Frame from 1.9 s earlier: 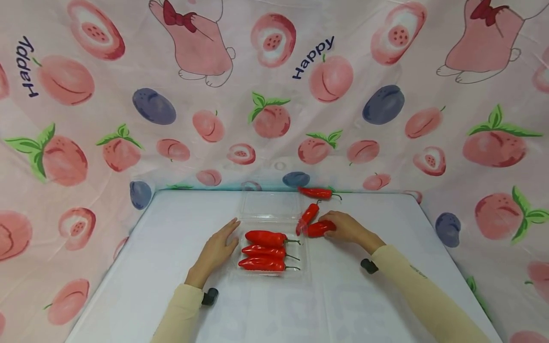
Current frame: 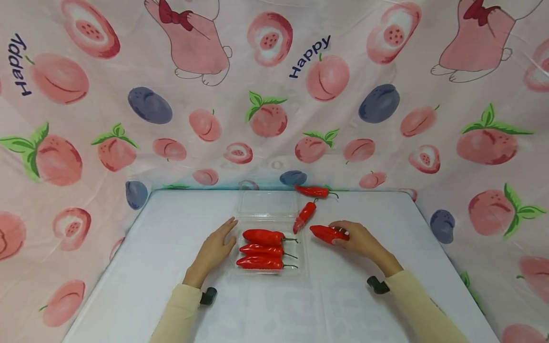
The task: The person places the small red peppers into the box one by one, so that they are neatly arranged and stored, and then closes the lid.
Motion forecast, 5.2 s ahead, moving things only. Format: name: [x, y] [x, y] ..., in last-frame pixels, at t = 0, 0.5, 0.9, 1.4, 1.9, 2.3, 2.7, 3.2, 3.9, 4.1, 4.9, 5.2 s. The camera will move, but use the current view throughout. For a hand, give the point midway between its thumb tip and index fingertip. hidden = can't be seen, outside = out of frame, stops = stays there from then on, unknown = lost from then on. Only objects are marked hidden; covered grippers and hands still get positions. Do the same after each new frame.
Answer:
small red pepper: [329, 234] [326, 236] [322, 237] [313, 236] [305, 237] [300, 238] [293, 238] [285, 240] [274, 245] [271, 246] [264, 250] [263, 253]
right hand: [332, 234] [329, 237] [324, 237] [314, 236] [307, 236] [301, 238] [295, 238] [287, 240] [274, 245] [273, 247] [269, 249] [267, 251]

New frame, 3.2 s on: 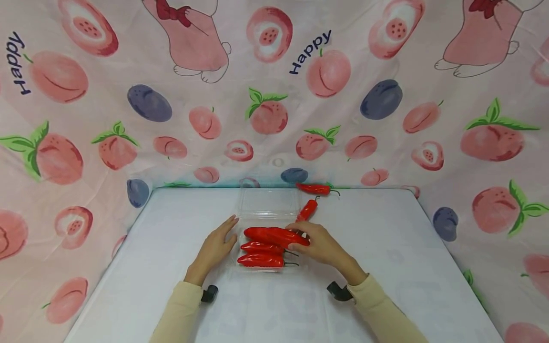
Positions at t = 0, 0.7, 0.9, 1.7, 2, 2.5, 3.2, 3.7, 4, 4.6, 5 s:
small red pepper: [286, 238] [275, 243] [272, 245] [265, 248] [264, 251] [263, 256] stops
right hand: [288, 239] [275, 243] [273, 245] [270, 247] [268, 249] [266, 256] [272, 247] [281, 238] [289, 232] [304, 220] [314, 213]

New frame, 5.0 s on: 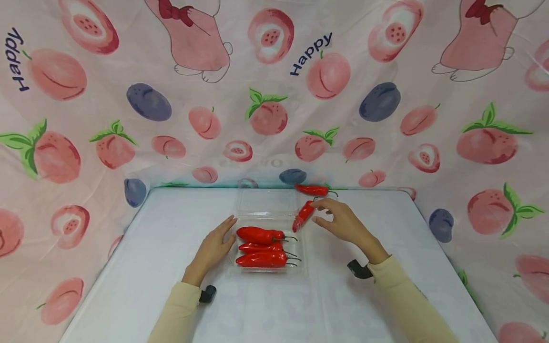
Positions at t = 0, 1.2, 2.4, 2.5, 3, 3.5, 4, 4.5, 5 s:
small red pepper: [304, 214] [304, 214] [306, 216] [306, 216] [309, 217] [314, 219] [321, 221] [326, 223] [327, 225]
right hand: [313, 213] [314, 207] [308, 215] [309, 215] [313, 217] [318, 221] [325, 222] [330, 225] [333, 228]

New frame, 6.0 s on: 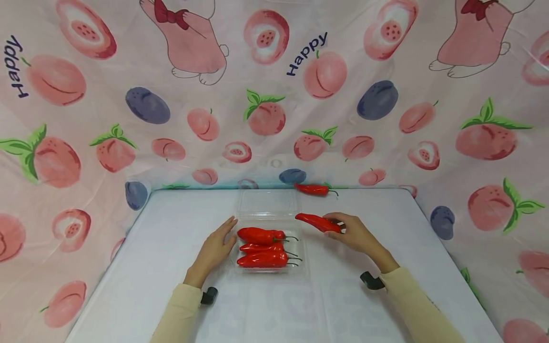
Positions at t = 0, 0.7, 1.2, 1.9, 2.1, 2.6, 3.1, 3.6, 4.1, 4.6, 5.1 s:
small red pepper: [319, 223] [304, 218] [291, 218] [279, 217] [276, 217] [271, 220] [270, 224] stops
right hand: [325, 226] [310, 222] [298, 221] [286, 219] [283, 220] [278, 222] [278, 225] [277, 227] [281, 222] [292, 214] [303, 208]

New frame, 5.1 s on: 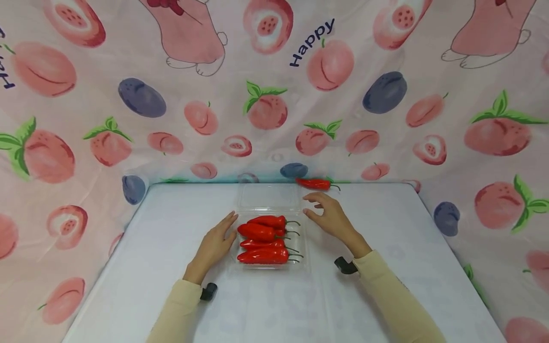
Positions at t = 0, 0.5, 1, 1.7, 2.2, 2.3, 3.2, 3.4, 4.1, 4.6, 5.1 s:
small red pepper: [314, 184] [314, 184] [314, 184] [315, 187] [314, 187] [314, 187] [313, 186] [314, 186] [315, 191] [317, 192] [321, 194]
right hand: [305, 205] [310, 197] [314, 193] [319, 191] [319, 189] [318, 188] [318, 188] [318, 188] [319, 190] [322, 194] [325, 195]

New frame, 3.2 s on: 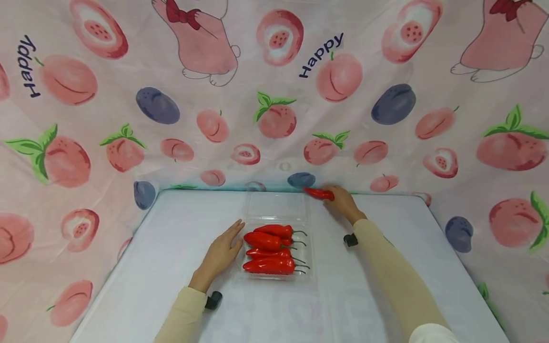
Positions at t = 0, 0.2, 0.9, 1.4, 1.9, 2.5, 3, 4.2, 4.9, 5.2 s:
small red pepper: [320, 193] [321, 194] [322, 198] [324, 199] [327, 201] [331, 202] [331, 205] [324, 208] [315, 211] [312, 211]
right hand: [325, 195] [325, 195] [326, 197] [328, 201] [331, 203] [336, 202] [337, 207] [327, 208] [322, 209] [318, 210]

